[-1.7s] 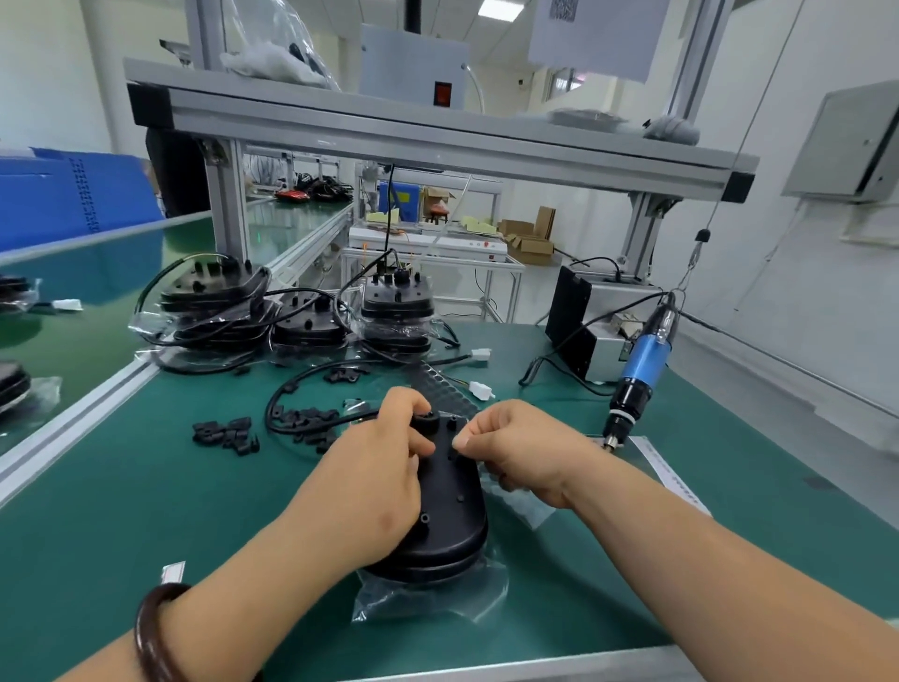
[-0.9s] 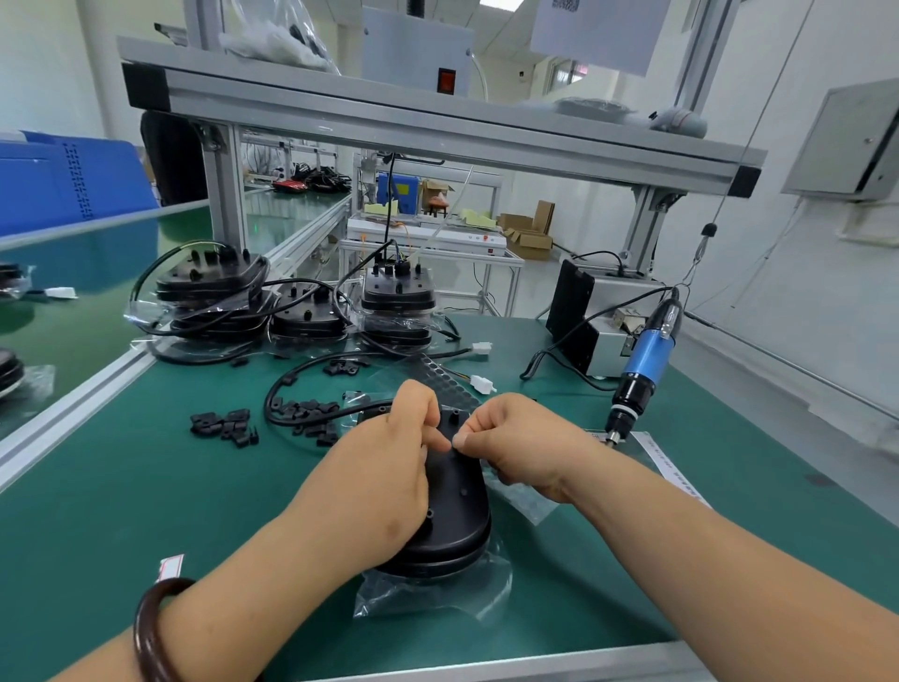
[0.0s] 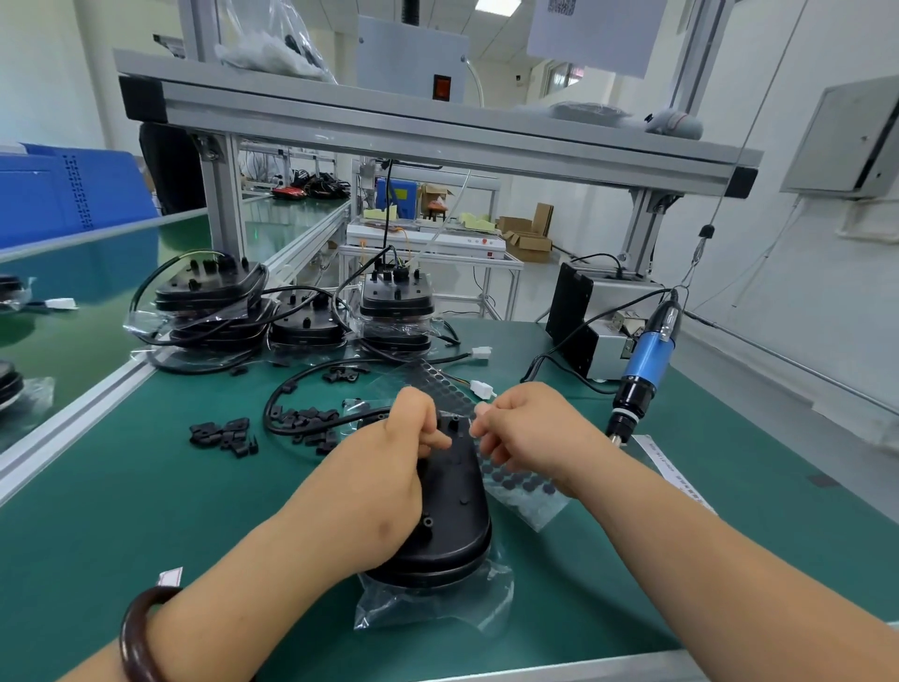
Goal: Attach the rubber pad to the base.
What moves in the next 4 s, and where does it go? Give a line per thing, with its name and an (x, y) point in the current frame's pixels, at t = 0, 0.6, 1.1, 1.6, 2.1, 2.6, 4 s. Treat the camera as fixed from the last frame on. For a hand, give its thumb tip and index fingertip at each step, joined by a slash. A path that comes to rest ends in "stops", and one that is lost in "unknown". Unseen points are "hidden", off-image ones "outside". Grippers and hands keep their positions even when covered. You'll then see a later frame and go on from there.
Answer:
black oval base with cable: (442, 513) (445, 513) (443, 517) (416, 499) (414, 483) (415, 496) (415, 496)
left hand: (399, 454)/(424, 437) (414, 473)/(435, 458) (418, 484)/(442, 456) (362, 381)/(378, 363) (320, 368)/(306, 375) (322, 275)/(325, 286) (333, 276)/(337, 282)
right hand: (477, 406)/(472, 442) (486, 423)/(479, 441) (483, 430)/(457, 440) (471, 442)/(450, 427) (470, 446)/(440, 396) (481, 379)/(465, 378) (470, 388)/(478, 336)

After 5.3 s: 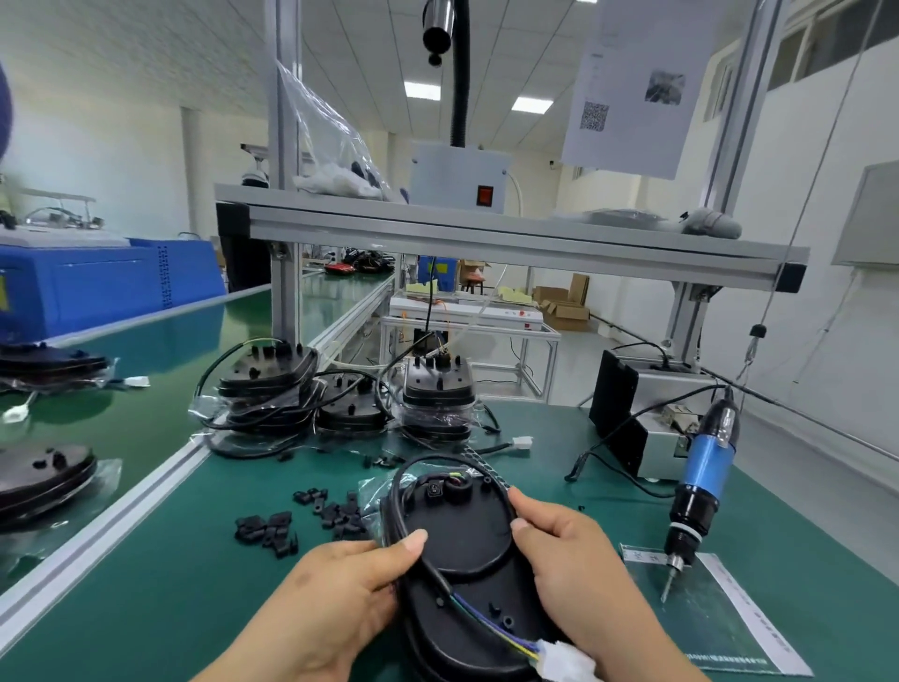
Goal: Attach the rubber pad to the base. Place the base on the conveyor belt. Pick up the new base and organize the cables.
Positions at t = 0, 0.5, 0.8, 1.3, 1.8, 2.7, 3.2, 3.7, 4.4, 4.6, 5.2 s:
black oval base with cable: (471, 577) (360, 480) (226, 457) outside outside outside stops
black oval base with cable: (267, 371) (267, 371) (267, 371) (267, 371) (267, 371) (267, 371) (267, 371) (267, 371) (279, 364) (284, 354) (396, 376)
left hand: (435, 557)/(441, 564) (324, 471)/(334, 481) (184, 438)/(191, 440) outside outside outside (98, 340)/outside (228, 366)/(220, 391) (260, 355)/(262, 378) (267, 355)/(271, 369) (378, 384)/(378, 387)
right hand: (514, 522)/(502, 488) (396, 428)/(377, 400) (267, 401)/(245, 382) (40, 398)/(10, 380) outside (29, 370)/(21, 379) (263, 343)/(254, 346) (324, 376)/(324, 372) (297, 363)/(311, 363) (303, 365)/(313, 354) (425, 388)/(425, 363)

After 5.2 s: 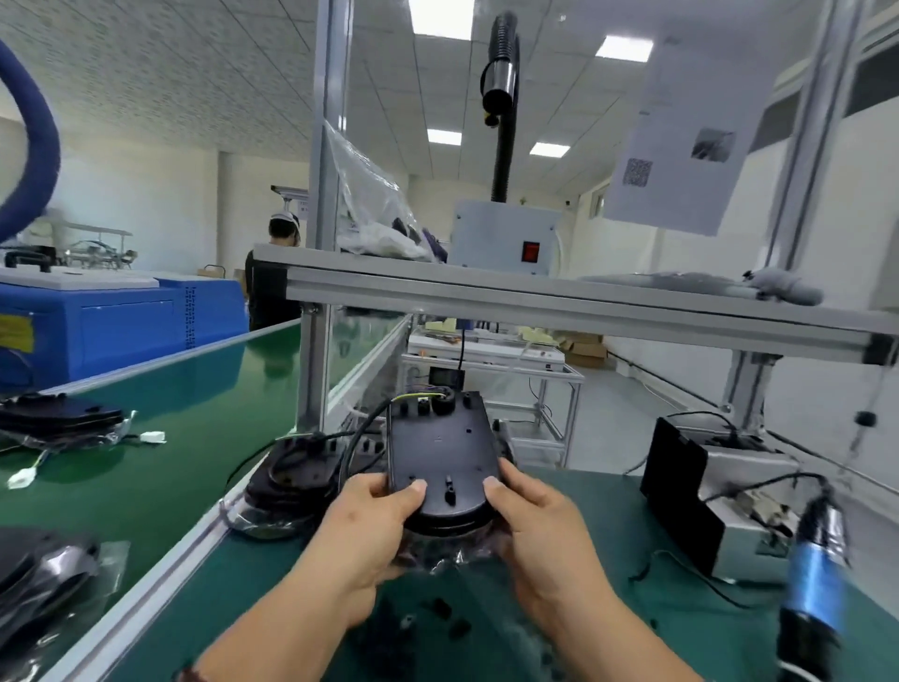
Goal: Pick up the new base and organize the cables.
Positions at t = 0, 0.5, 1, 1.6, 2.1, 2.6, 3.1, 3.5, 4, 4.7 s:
black oval base with cable: (442, 461) (516, 628) outside outside stops
left hand: (427, 479)/(425, 479) (500, 658)/(478, 654) outside outside/(605, 667) (524, 362)/(537, 375) (544, 395)/(568, 330) (583, 371)/(545, 370) (614, 350)/(565, 354) (620, 346)/(617, 319) (539, 596)/(529, 574)
right hand: (481, 485)/(482, 454) outside/(569, 643) outside (709, 634)/(655, 638) (617, 445)/(622, 482) (577, 438)/(566, 478) (612, 363)/(615, 383) (706, 380)/(709, 407) (716, 400)/(726, 428) (527, 628)/(517, 590)

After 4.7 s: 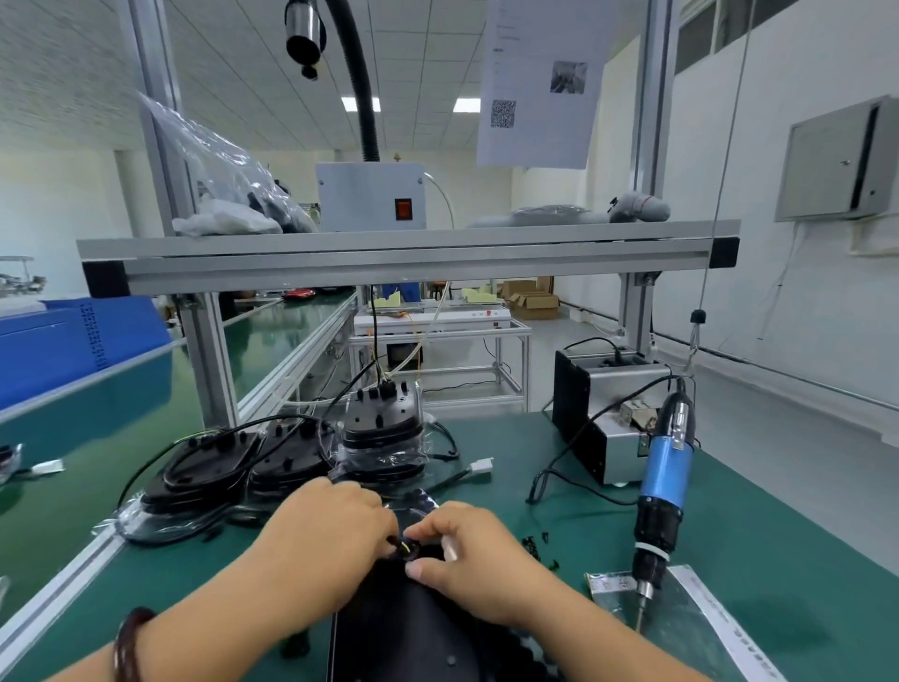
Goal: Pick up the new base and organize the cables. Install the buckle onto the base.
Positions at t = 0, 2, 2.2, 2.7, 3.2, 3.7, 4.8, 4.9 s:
black oval base with cable: (410, 626) (389, 604) (377, 601) (377, 616) outside stops
small black buckle: hidden hidden hidden (338, 511) (364, 535) (363, 546) (382, 551) (384, 561)
left hand: (408, 529)/(407, 513) (384, 552)/(404, 530) (394, 670)/(369, 627) (375, 570)/(400, 545) (356, 542)/(365, 553) (363, 559)/(366, 566) (366, 554)/(365, 554) (371, 588)/(364, 558)
right hand: (406, 560)/(400, 529) (332, 495)/(335, 504) (320, 508)/(342, 504) (329, 497)/(335, 495) (364, 534)/(362, 520) (362, 541)/(361, 528) (369, 534)/(373, 544) (370, 545)/(374, 552)

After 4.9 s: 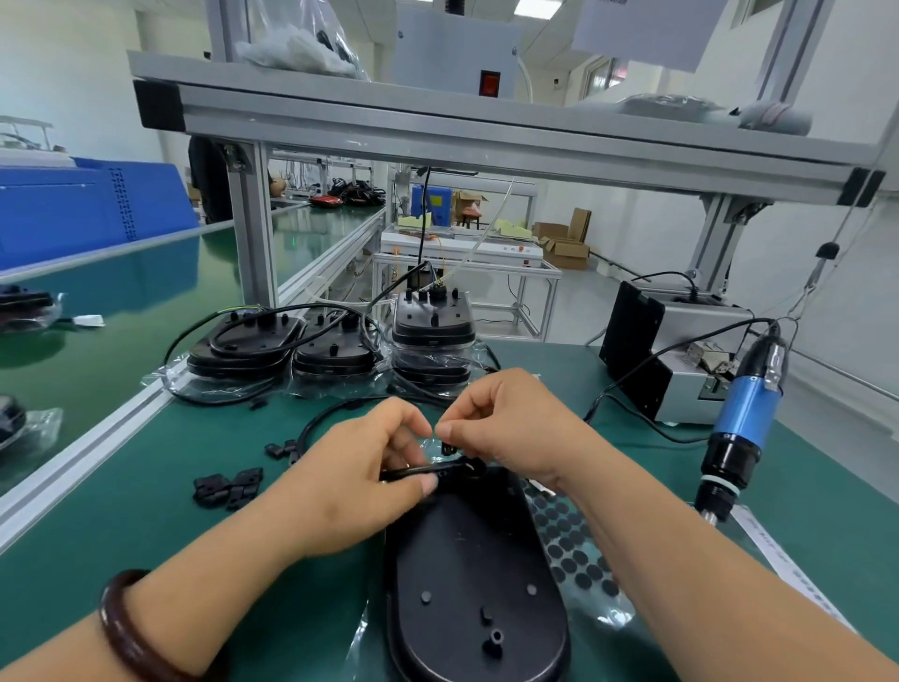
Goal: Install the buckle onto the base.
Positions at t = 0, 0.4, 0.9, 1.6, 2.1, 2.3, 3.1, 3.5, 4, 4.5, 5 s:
small black buckle: (448, 449) (434, 467) (445, 466) (446, 468) (446, 465) (446, 467) (441, 466) (439, 465) (442, 467) stops
left hand: (435, 471)/(432, 441) (431, 467)/(424, 436) (435, 455)/(444, 435) (453, 481)/(444, 465) (444, 478)/(444, 464) (444, 481)/(446, 464) (443, 479)/(439, 460) (441, 476)/(441, 463) (447, 479)/(433, 448) (429, 471)/(443, 433) (437, 460)/(447, 460)
right hand: (434, 432)/(440, 437) (420, 450)/(434, 457) (436, 459)/(447, 453) (485, 385)/(488, 393) (565, 433)/(580, 435) (569, 446)/(584, 433) (437, 447)/(435, 452) (438, 452)/(434, 453) (439, 467)/(444, 461) (438, 462)/(445, 457) (439, 468)/(445, 475)

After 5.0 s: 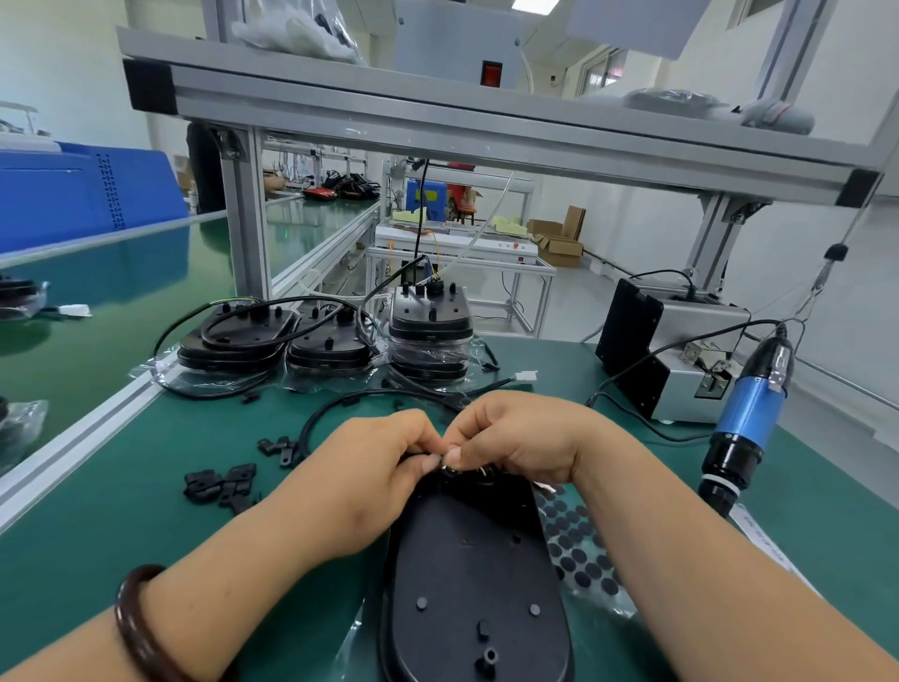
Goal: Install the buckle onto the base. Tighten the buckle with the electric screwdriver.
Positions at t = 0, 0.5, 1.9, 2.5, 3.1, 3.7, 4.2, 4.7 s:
small black buckle: (445, 468) hidden hidden (463, 472) stops
blue electric screwdriver: (750, 411) (750, 411) (750, 411) (750, 411) (750, 411) (742, 392) (592, 275) (532, 292)
left hand: (436, 457)/(446, 457) (439, 465)/(450, 464) (471, 489)/(458, 473) (471, 496)/(454, 479) (471, 497)/(459, 484) (470, 495)/(458, 483) (474, 492)/(461, 474) (471, 488)/(460, 472)
right hand: (439, 465)/(443, 472) (449, 482)/(446, 478) (450, 476)/(459, 454) (452, 433)/(481, 437) (820, 342)/(801, 376) (761, 336)/(706, 376) (609, 208)/(565, 252) (552, 227)/(510, 267)

